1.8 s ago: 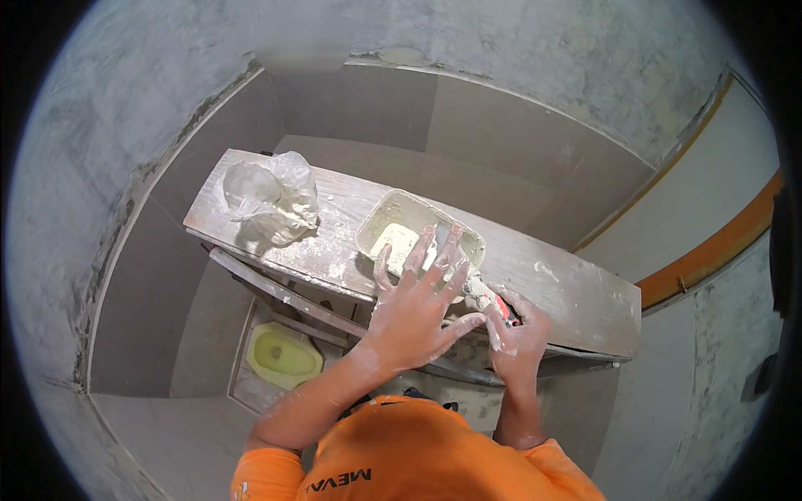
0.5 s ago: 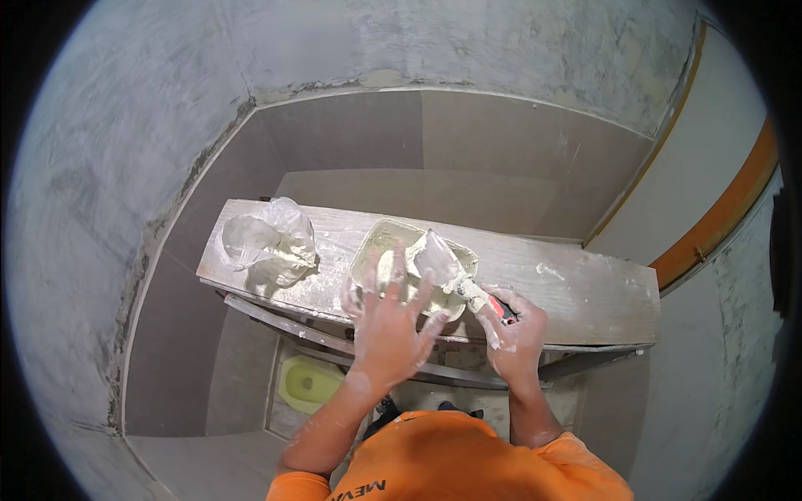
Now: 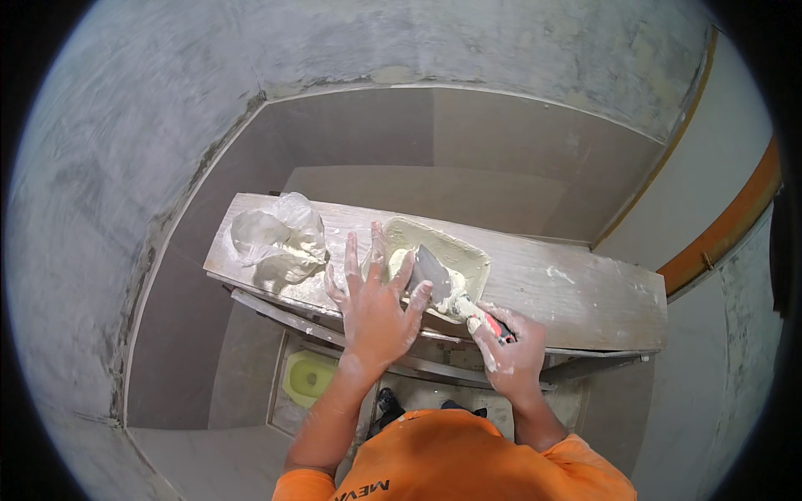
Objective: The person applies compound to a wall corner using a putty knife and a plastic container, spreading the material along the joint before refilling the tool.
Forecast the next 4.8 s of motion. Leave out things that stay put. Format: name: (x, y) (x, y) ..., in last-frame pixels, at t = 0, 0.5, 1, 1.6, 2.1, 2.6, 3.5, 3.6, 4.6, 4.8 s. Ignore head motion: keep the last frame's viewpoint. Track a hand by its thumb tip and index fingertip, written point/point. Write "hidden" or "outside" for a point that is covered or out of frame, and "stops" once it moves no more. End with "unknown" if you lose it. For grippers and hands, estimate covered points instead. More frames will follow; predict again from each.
putty knife with red and black handle: (459, 302) (462, 298) (466, 291) (466, 288) (469, 290) (468, 287) (461, 292) (460, 294) (473, 302) (478, 305)
left hand: (432, 292)/(413, 263) (431, 291)/(416, 261) (428, 300)/(418, 272) (407, 267)/(403, 264) (433, 268)/(401, 262) (460, 293)/(423, 234) (432, 282)/(408, 238) (429, 284)/(407, 240) (434, 278)/(404, 264) (434, 269)/(410, 274)
right hand: (477, 325)/(483, 308) (481, 322)/(489, 302) (479, 321)/(487, 301) (483, 318)/(489, 299) (487, 322)/(494, 300) (481, 321)/(486, 291) (479, 325)/(492, 298) (480, 327)/(492, 298) (479, 340)/(496, 313) (485, 343)/(502, 317)

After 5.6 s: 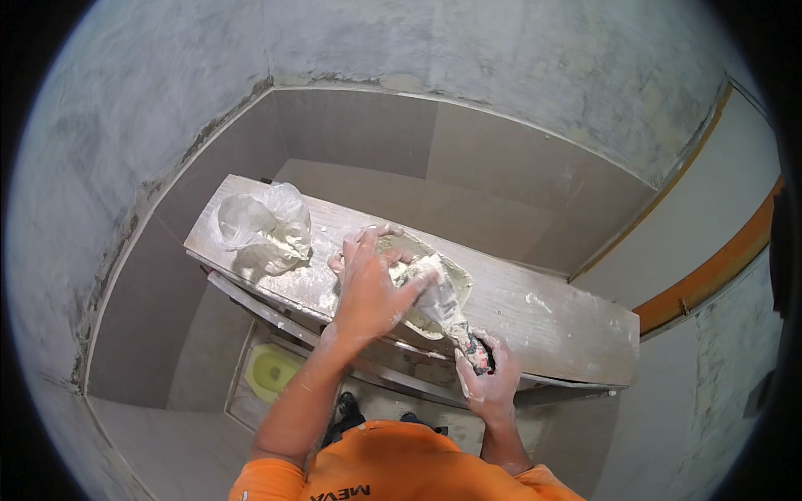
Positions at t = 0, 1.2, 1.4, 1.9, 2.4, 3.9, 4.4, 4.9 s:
white rectangular plastic tub: (416, 281) (407, 280) (403, 276) (400, 273) (333, 373) outside outside outside
putty knife with red and black handle: (455, 324) (461, 313) (463, 304) (463, 289) (374, 352) (409, 492) outside (434, 486)
left hand: (429, 279)/(402, 264) (390, 261)/(388, 257) (390, 252)/(388, 244) (374, 270)/(359, 234) (295, 404)/(268, 384) outside outside outside
right hand: (462, 357)/(476, 330) (462, 353)/(479, 332) (456, 345)/(476, 324) (460, 326)/(474, 302) (413, 375)/(401, 345) (408, 495)/(402, 491) outside (434, 492)/(426, 485)

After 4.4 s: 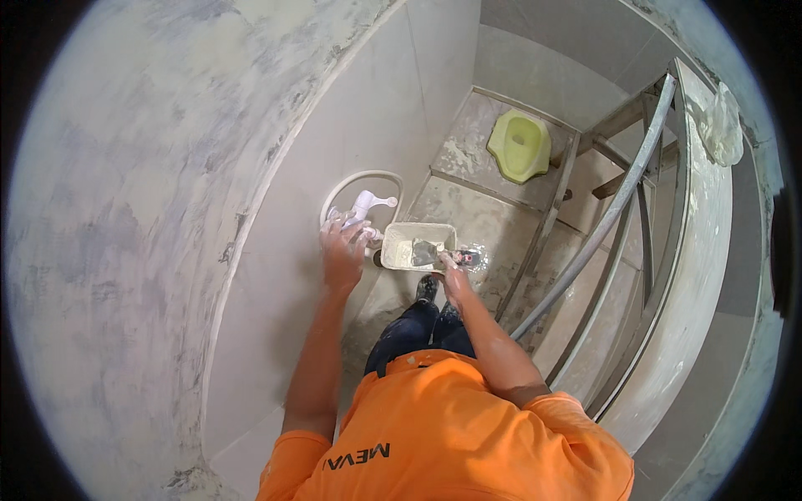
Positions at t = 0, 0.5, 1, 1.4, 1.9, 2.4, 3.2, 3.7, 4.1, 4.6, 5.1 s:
white rectangular plastic tub: (419, 247) (444, 252) (449, 258) (434, 255) (431, 254) (431, 254) (458, 261) (392, 282) (355, 299) stops
putty knife with red and black handle: (445, 257) (464, 263) (473, 271) (455, 265) (451, 265) (450, 263) (481, 273) (415, 278) (368, 288) stops
white tap lever with blue cap: (350, 225) (369, 230) (369, 230) (369, 230) (364, 226) (359, 220) stops
left hand: (367, 236)/(362, 220) (385, 240)/(386, 234) (390, 229)/(396, 233) (364, 235)/(377, 221) (360, 227)/(379, 224) (395, 227)/(401, 226) (405, 227)/(414, 232) (369, 287)/(379, 282) (336, 312)/(343, 302) stops
right hand: (440, 255)/(440, 250) (460, 262)/(464, 256) (470, 271)/(473, 264) (453, 263)/(455, 261) (447, 262)/(452, 259) (450, 263)/(456, 261) (480, 270)/(479, 264) (421, 287)/(417, 275) (396, 253)/(391, 243) (395, 237)/(393, 238) (381, 241)/(375, 240)

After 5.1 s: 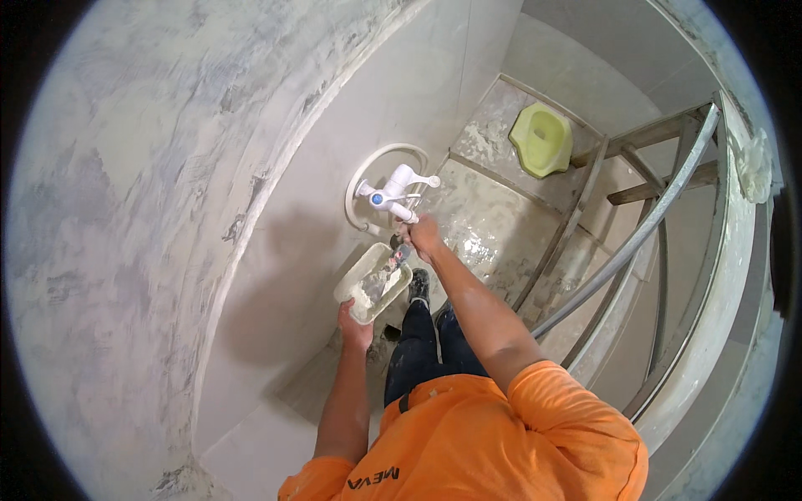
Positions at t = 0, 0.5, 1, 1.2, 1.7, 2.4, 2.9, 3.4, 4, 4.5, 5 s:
white rectangular plastic tub: (373, 283) (385, 272) (431, 243) (463, 237) (448, 267) (402, 265) (523, 197) (569, 200) (573, 187) (553, 158) (558, 172)
putty knife with red and black handle: (387, 269) (401, 261) (447, 236) (477, 235) (464, 264) (410, 266) (560, 237) (632, 227) (653, 200) (648, 201) (640, 205)
left hand: (351, 299)/(357, 286) (361, 287)/(366, 273) (405, 256)/(410, 240) (432, 249)/(435, 233) (416, 273)/(419, 255) (368, 285)/(367, 261) (474, 194)/(475, 168) (539, 171)/(530, 158) (543, 168)/(539, 156) (521, 159)/(526, 149) (524, 150)/(523, 143)
right hand: (404, 223)/(398, 221) (422, 223)/(417, 218) (488, 223)/(485, 218) (498, 205)/(496, 193) (411, 209)/(396, 198) (456, 256)/(443, 216) (587, 275)/(595, 241) (642, 268)/(649, 244) (660, 234)/(665, 221) (657, 236)/(661, 221) (650, 236)/(656, 224)

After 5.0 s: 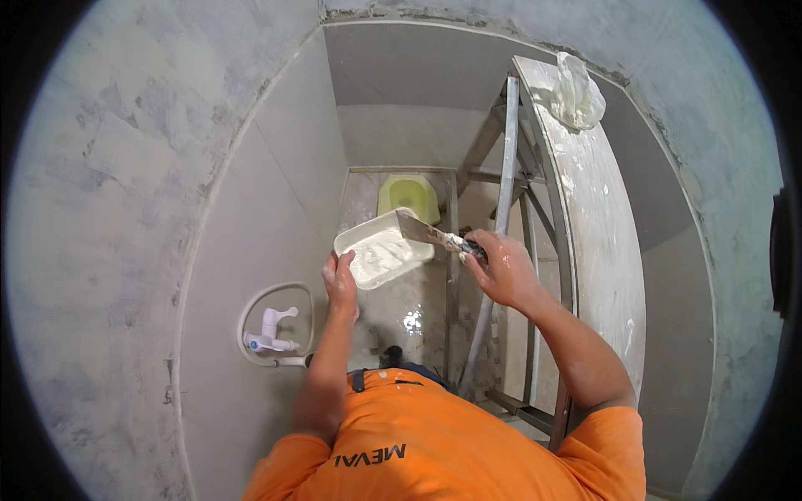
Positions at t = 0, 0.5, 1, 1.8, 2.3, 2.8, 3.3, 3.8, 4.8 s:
white rectangular plastic tub: (383, 249) (370, 234) (408, 252) (401, 214) (432, 230) (427, 228) (418, 226) (403, 226) (384, 298)
putty knife with red and black handle: (445, 239) (450, 236) (444, 248) (449, 239) (463, 233) (457, 247) (453, 261) (449, 251) (411, 306)
left hand: (344, 251)/(346, 243) (347, 242)/(351, 240) (364, 227)/(384, 230) (354, 216)/(397, 199) (384, 216)/(427, 216) (392, 226)/(420, 220) (387, 224)/(413, 218) (369, 224)/(402, 215) (361, 297)/(383, 288)
right hand: (470, 256)/(472, 241) (472, 252)/(475, 240) (467, 258)/(467, 245) (474, 259)/(465, 258) (486, 261)/(482, 236) (479, 269)/(473, 249) (473, 278)/(468, 256) (470, 275)/(464, 251) (438, 319)/(421, 293)

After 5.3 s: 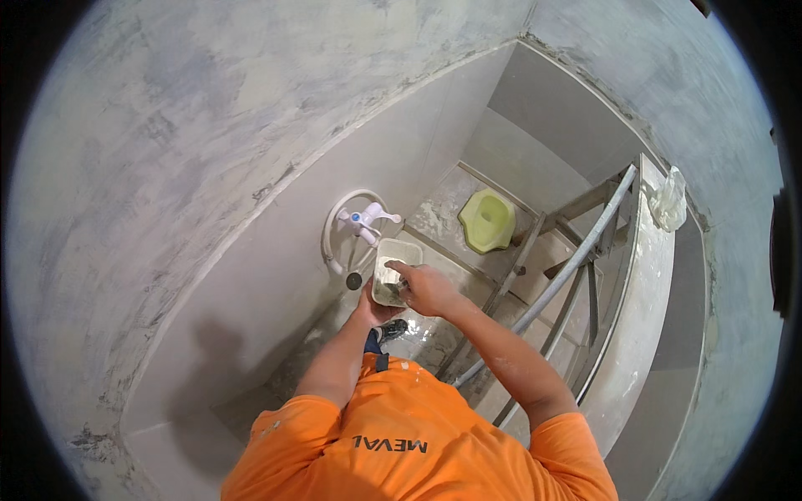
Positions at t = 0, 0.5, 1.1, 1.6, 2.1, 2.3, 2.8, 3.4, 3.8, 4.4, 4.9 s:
white rectangular plastic tub: (396, 272) (382, 268) (381, 267) (382, 263) (382, 267) (391, 268) (421, 283) (485, 244) (512, 256) (545, 255) (536, 244)
putty knife with red and black handle: (400, 287) (387, 271) (384, 269) (385, 263) (383, 270) (394, 276) (439, 315) (534, 262) (557, 267) (576, 252) (568, 266)
left hand: (380, 272)/(401, 273) (366, 266)/(387, 267) (368, 264)/(387, 265) (367, 263)/(387, 263) (366, 265)/(387, 266) (373, 267)/(394, 270) (408, 285)/(428, 287) (469, 231)/(492, 231) (507, 257)/(521, 253) (535, 237)/(551, 245) (521, 227)/(541, 237)
right hand: (408, 291)/(394, 264) (386, 251)/(390, 245) (384, 250)/(384, 240) (385, 238)/(383, 233) (385, 252)/(385, 245) (399, 264)/(397, 252) (450, 330)/(454, 323) (538, 290)/(545, 278) (560, 290)/(564, 281) (579, 272)/(585, 263) (574, 288)/(575, 278)

